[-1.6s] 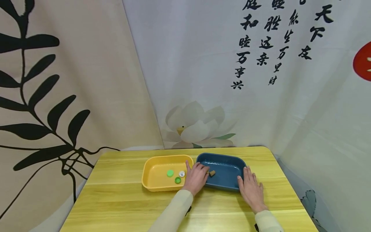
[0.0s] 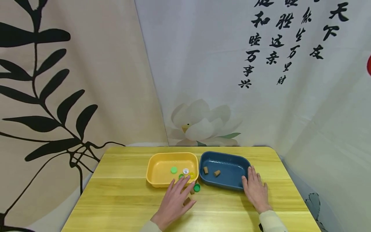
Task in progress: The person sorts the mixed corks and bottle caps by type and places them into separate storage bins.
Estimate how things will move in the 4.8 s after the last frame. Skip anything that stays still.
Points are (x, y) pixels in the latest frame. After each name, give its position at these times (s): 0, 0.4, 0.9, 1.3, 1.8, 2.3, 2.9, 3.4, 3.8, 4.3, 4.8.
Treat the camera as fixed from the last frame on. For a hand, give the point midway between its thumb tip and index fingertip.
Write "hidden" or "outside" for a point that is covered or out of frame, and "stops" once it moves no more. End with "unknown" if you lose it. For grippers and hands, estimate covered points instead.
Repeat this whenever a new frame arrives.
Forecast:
brown cork: (187, 202) (187, 202) hidden hidden hidden (188, 198) (190, 197) (200, 190) (211, 183) (217, 176) (220, 175)
left hand: (192, 191) (189, 200) (190, 207) (189, 205) (187, 203) (189, 202) (194, 198) (203, 190) (208, 181) (212, 175) (214, 173)

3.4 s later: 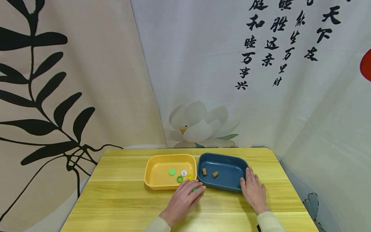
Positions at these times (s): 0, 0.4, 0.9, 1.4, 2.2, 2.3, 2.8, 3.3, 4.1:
brown cork: (198, 191) (207, 185) (212, 178) (214, 176) (231, 166) stops
left hand: (201, 192) (205, 183) (210, 177) (212, 174) (209, 176) (207, 177) (197, 189) (187, 200) (183, 204)

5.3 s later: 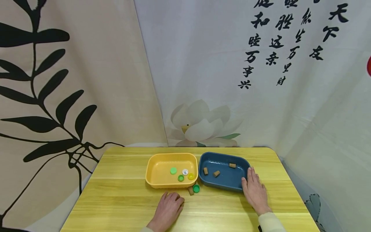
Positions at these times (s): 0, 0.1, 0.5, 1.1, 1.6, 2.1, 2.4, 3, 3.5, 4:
brown cork: (182, 204) (182, 204) hidden hidden hidden (211, 178) hidden hidden hidden (212, 180)
left hand: (180, 203) (181, 203) (184, 200) (192, 193) (202, 183) (210, 176) (211, 172) (213, 172) (214, 172) (209, 177)

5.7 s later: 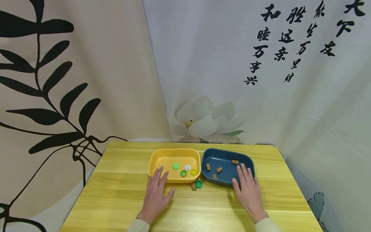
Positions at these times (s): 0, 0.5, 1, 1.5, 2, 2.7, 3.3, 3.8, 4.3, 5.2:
dark green bottle cap: (198, 184) (198, 184) (198, 184) (198, 185) (201, 199) (200, 200) (194, 191) (181, 178) (173, 174) (177, 173)
left hand: (168, 180) (155, 171) (156, 166) (156, 166) unknown
right hand: (232, 173) (207, 186) (195, 190) (191, 189) (194, 196) (195, 199) (188, 190) (176, 178) (169, 173) (172, 174)

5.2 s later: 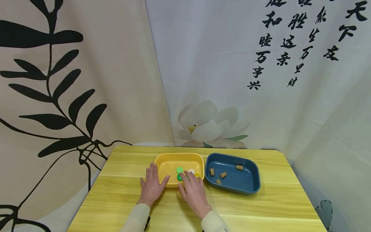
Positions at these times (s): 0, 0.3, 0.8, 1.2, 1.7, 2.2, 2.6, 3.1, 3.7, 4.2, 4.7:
brown cork: (197, 191) (197, 191) (197, 191) hidden hidden hidden hidden hidden (204, 199) (215, 189) (227, 181)
right hand: (176, 179) (183, 184) (192, 193) (189, 197) (190, 200) (189, 206) (192, 205) (195, 203) (200, 198) (210, 188) (223, 180)

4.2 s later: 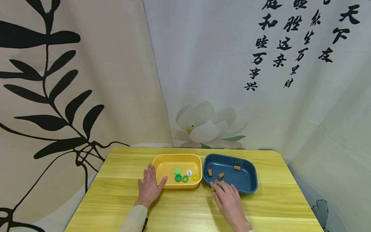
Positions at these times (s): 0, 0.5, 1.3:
brown cork: (213, 189) (225, 182) (230, 179)
right hand: (208, 189) (221, 180) (224, 176)

